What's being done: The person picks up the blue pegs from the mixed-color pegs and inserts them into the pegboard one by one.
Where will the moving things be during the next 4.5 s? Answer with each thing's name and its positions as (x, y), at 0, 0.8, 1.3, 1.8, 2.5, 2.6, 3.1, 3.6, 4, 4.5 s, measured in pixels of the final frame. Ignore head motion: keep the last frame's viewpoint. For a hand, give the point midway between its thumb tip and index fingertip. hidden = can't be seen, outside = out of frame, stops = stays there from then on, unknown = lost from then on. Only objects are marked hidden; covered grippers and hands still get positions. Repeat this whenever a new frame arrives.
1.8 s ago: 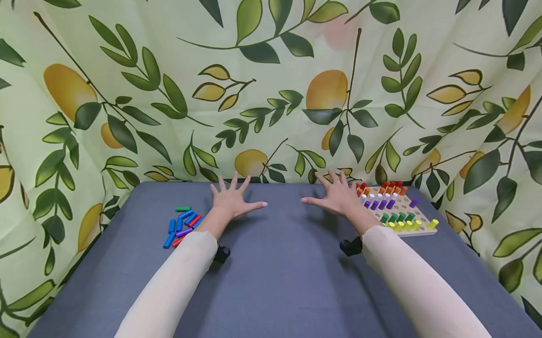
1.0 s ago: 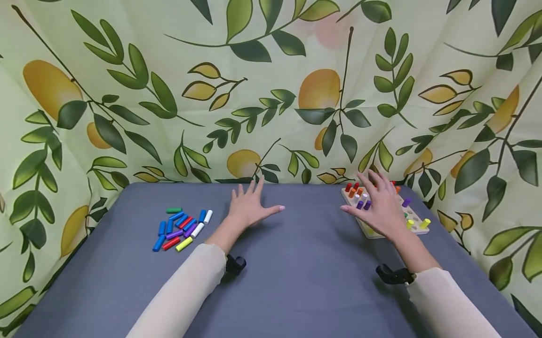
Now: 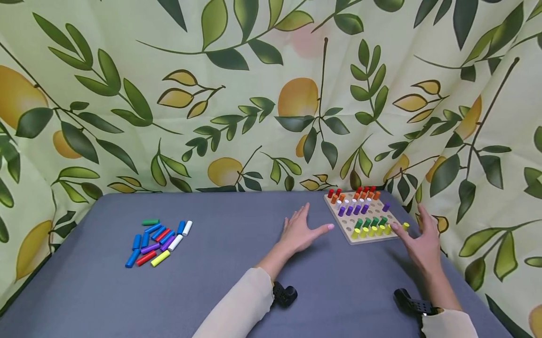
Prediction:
wooden pegboard with colored pegs: (364, 215) (365, 216) (363, 214) (359, 214) (337, 214) (336, 214) (323, 213) (298, 212) (287, 208) (278, 213)
left hand: (322, 215) (354, 226) (353, 229) (347, 229) (321, 228) (319, 229) (307, 230) (280, 231) (270, 230) (258, 232)
right hand: (415, 215) (404, 233) (403, 236) (399, 238) (375, 236) (372, 234) (357, 232) (330, 229) (318, 228) (308, 233)

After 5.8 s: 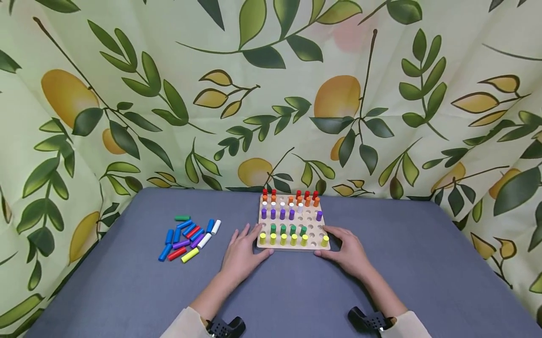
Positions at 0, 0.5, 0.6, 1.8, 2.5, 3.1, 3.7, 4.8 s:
blue peg: (210, 225) (210, 225) (210, 225) (210, 225) (210, 225) (210, 225) (213, 218) (225, 221)
left hand: (270, 238) (270, 239) (271, 239) (260, 236) (214, 211) (215, 218) (214, 215) (225, 222)

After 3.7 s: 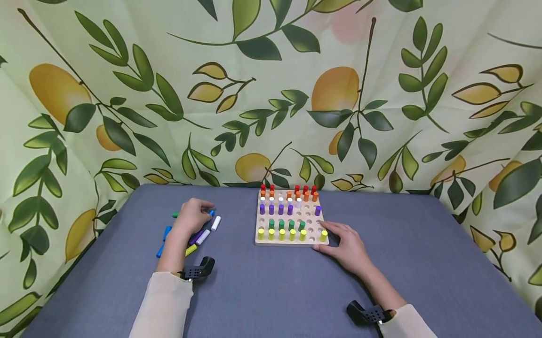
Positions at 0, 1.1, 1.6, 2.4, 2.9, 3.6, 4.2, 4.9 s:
blue peg: (211, 214) (222, 218) (225, 212) (242, 201) (258, 208) (261, 214) stops
left hand: (212, 212) (223, 218) (226, 212) (248, 204) (263, 209) (266, 216) stops

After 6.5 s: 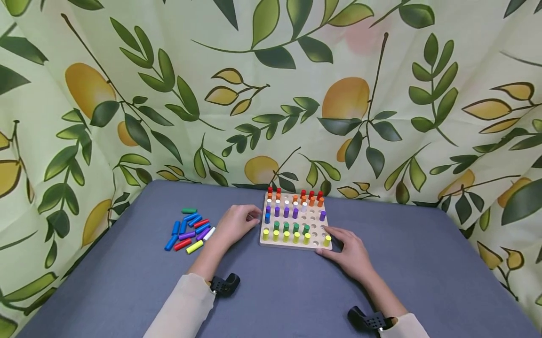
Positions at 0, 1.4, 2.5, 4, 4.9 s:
blue peg: (191, 217) (192, 212) (197, 215) (234, 200) (274, 195)
left hand: (262, 219) (195, 215) (198, 218) (239, 202) (280, 197)

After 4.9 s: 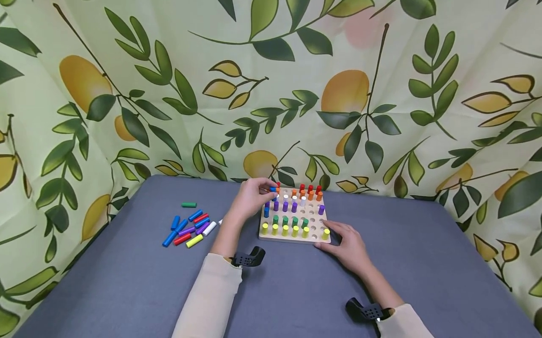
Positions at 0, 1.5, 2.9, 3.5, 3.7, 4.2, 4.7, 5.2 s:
blue peg: (274, 190) (275, 202) (275, 209) stops
left hand: (279, 192) (281, 204) (281, 211) (280, 212) (280, 212) (279, 212) (276, 207) (240, 197)

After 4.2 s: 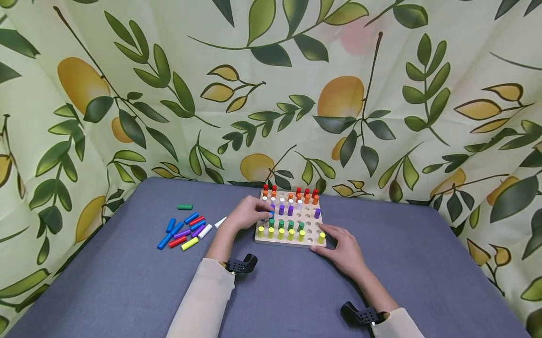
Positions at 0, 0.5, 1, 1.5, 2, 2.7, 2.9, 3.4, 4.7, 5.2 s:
blue peg: (191, 217) (191, 217) (191, 217) (191, 217) (191, 217) (196, 214) (196, 214) (198, 213) (198, 211) (200, 208)
left hand: (275, 215) (272, 210) (237, 200) (200, 201) (195, 207) (199, 213) (200, 214) (201, 214) (201, 211) (203, 209)

